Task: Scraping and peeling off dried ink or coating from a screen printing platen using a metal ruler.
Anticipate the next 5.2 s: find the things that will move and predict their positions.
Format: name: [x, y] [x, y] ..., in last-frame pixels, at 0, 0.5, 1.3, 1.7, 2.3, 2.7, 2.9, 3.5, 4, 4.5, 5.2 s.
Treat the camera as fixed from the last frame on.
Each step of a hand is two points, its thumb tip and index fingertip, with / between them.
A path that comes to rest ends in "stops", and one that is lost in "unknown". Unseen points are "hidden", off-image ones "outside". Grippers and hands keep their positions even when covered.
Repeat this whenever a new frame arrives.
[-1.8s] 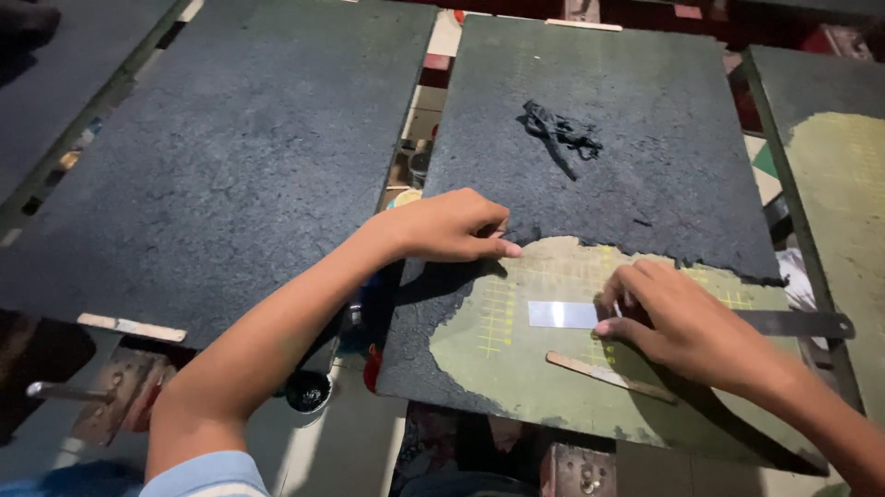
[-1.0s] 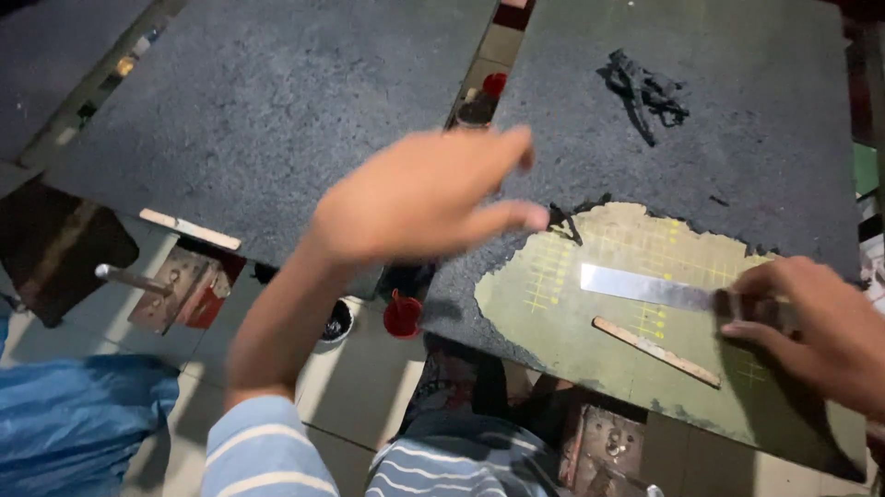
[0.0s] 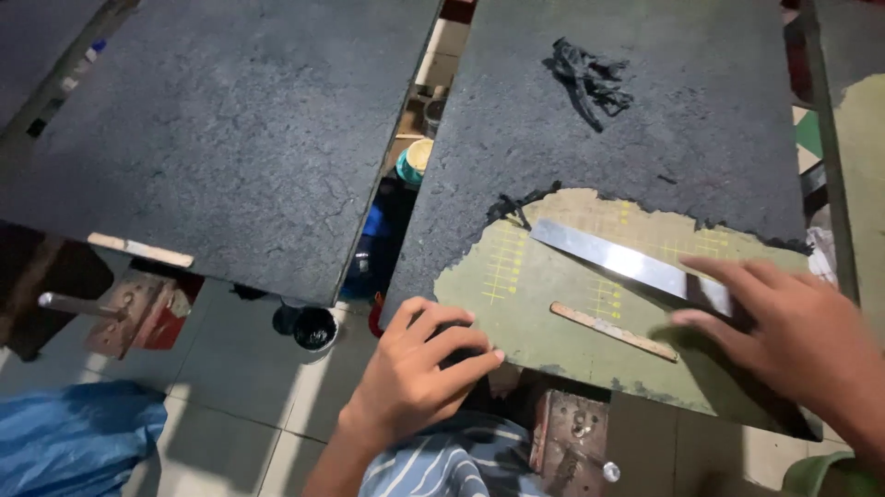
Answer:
metal ruler: [687, 286] [673, 321] [668, 346] [597, 228] [582, 194] [575, 201] [570, 189] [564, 187] [563, 179] [558, 191] [568, 185]
left hand: [490, 357]/[497, 356] [459, 342]/[473, 356] [387, 328]/[392, 295] [413, 332]/[378, 272] [412, 326]/[379, 273] [413, 325]/[375, 271] [414, 325]/[375, 270] [408, 326]/[378, 271] [407, 326]/[380, 272] [398, 328]/[375, 271] [411, 325]/[377, 270]
right hand: [678, 326]/[684, 261] [666, 347]/[628, 285] [619, 383]/[587, 341] [503, 273]/[519, 253] [486, 223]/[515, 230] [467, 247]/[502, 252] [466, 244]/[525, 254] [445, 241]/[491, 248] [452, 219]/[497, 240] [441, 243]/[485, 267] [445, 242]/[490, 254]

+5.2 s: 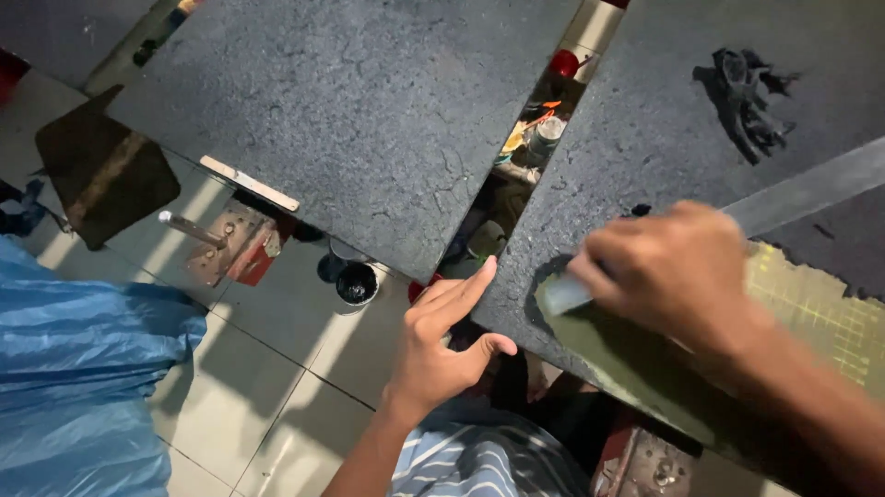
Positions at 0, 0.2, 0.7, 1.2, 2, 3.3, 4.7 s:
metal ruler: [730, 224] [720, 225] [710, 238] [718, 247] [719, 246] [742, 223] [805, 191]
left hand: [504, 328]/[491, 267] [498, 328]/[490, 265] [501, 327]/[488, 265] [500, 329]/[489, 266] [510, 327]/[492, 269] [520, 344]/[504, 272] [565, 300]/[537, 297]
right hand: [563, 251]/[605, 274] [560, 267]/[606, 285] [564, 251]/[610, 293] [570, 250]/[608, 288] [566, 249]/[603, 285] [613, 213]/[632, 254] [721, 119]/[706, 149]

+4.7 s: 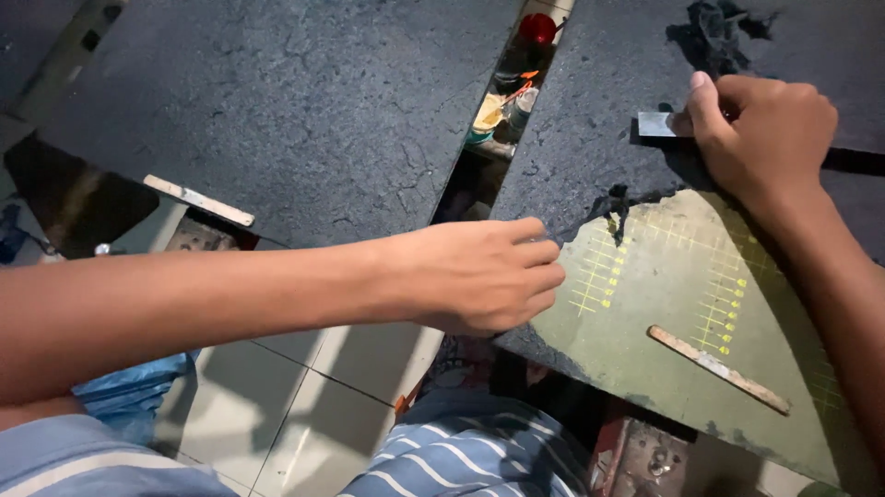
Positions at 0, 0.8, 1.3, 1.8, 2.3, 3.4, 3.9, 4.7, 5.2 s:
metal ruler: [795, 149] [763, 297] [717, 406] [713, 390] [716, 379] stops
left hand: [541, 295]/[512, 293] [541, 360]/[523, 358] [501, 375]/[505, 285] [510, 348]/[475, 276] [514, 347]/[474, 277] [513, 347]/[480, 277] stops
right hand: [701, 77]/[688, 111] [600, 292]/[650, 306] [577, 351]/[564, 323] [577, 355]/[561, 321] [579, 357]/[563, 327] [583, 347]/[572, 321] [589, 353]/[567, 324] [589, 354]/[574, 332] [595, 353]/[583, 327]

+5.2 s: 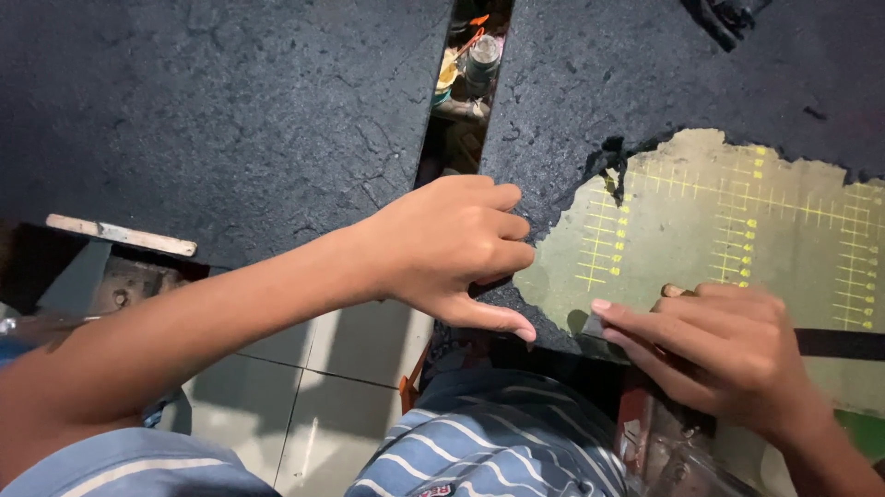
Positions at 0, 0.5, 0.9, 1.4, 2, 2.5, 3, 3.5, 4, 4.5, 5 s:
metal ruler: [758, 340] [755, 338] [750, 334] [752, 338] [751, 335] [758, 336] [764, 343] [793, 357] [781, 293] [768, 281] [752, 281]
right hand: [615, 332]/[600, 307] [607, 332]/[592, 310] [606, 342]/[591, 319] [606, 327]/[591, 308] [611, 331]/[597, 306] [616, 332]/[603, 310] [615, 344]/[600, 321] [655, 355]/[619, 318] [615, 326]/[608, 309] [596, 308]/[652, 334] [600, 309]/[640, 335]

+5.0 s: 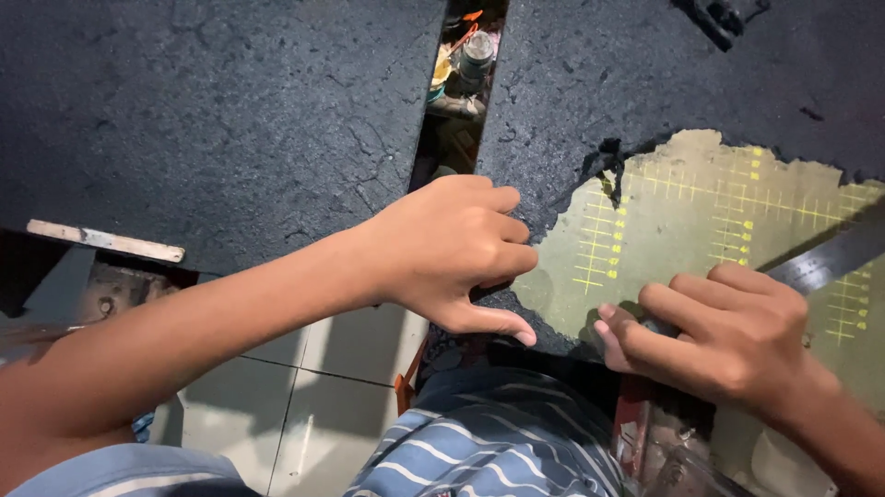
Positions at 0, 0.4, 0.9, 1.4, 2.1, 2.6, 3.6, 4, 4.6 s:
metal ruler: [754, 287] [753, 287] [765, 300] [778, 314] [781, 329] [773, 339] [782, 337] [772, 334] [779, 324]
right hand: [600, 315]/[640, 341] [602, 310]/[644, 336] [599, 320]/[633, 341] [618, 311]/[656, 337] [615, 316]/[655, 348] [611, 316]/[646, 345] [627, 320]/[648, 336] [620, 332]/[639, 342] [621, 345]/[645, 360]

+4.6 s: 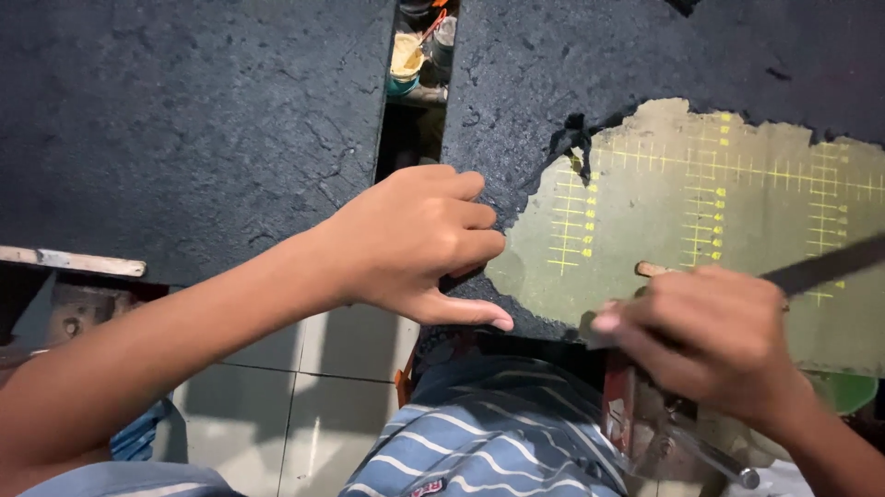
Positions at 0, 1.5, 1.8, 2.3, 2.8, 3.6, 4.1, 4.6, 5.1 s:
metal ruler: [750, 290] [837, 305] [863, 357] [755, 273] [697, 205] [681, 193] [712, 198] [803, 160] [832, 131]
left hand: [509, 329]/[446, 262] [509, 329]/[448, 261] [518, 334]/[462, 269] [498, 353]/[433, 275] [500, 350]/[432, 274] [501, 349]/[435, 271] [503, 347]/[454, 264] [504, 344]/[503, 272] [508, 358]/[460, 287]
right hand: [596, 324]/[622, 337] [691, 301]/[684, 277] [733, 373]/[758, 329] [555, 271]/[581, 272] [512, 250]/[546, 254] [508, 254]/[546, 247] [531, 209]/[557, 212] [719, 130]/[731, 117] [759, 88]/[765, 81]

